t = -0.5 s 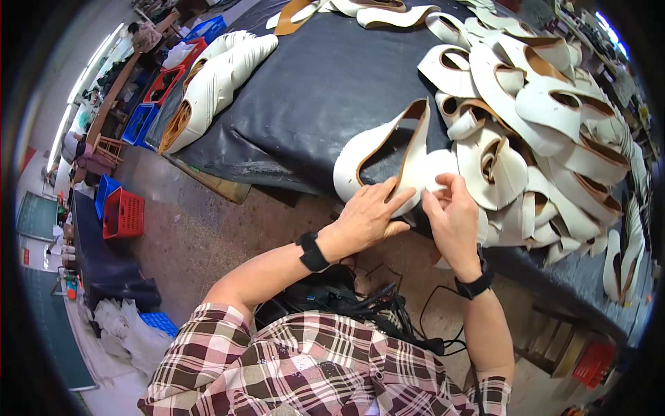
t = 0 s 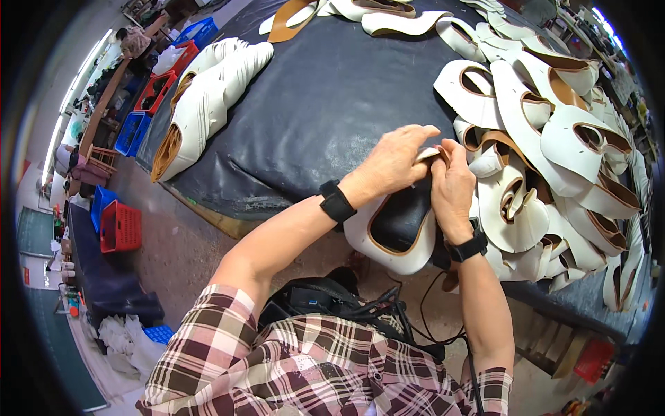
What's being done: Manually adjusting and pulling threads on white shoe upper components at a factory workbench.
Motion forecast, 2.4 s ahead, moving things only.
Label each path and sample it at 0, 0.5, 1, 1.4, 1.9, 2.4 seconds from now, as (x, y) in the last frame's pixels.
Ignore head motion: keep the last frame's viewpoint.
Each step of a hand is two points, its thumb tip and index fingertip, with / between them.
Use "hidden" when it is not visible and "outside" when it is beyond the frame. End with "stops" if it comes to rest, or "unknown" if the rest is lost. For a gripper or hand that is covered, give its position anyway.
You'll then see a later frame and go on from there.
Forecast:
white shoe upper with brown lining: (395, 216) (407, 270) (410, 320) (410, 330) (410, 320) (408, 317)
left hand: (424, 159)/(435, 134) (429, 237)/(436, 235) (436, 287)/(439, 287) (427, 296)/(431, 292) (428, 287)/(429, 284) (423, 278)/(425, 275)
right hand: (439, 157)/(448, 140) (441, 242)/(437, 238) (448, 298)/(451, 293) (443, 299)/(445, 294) (442, 287)/(443, 282) (438, 282)/(444, 276)

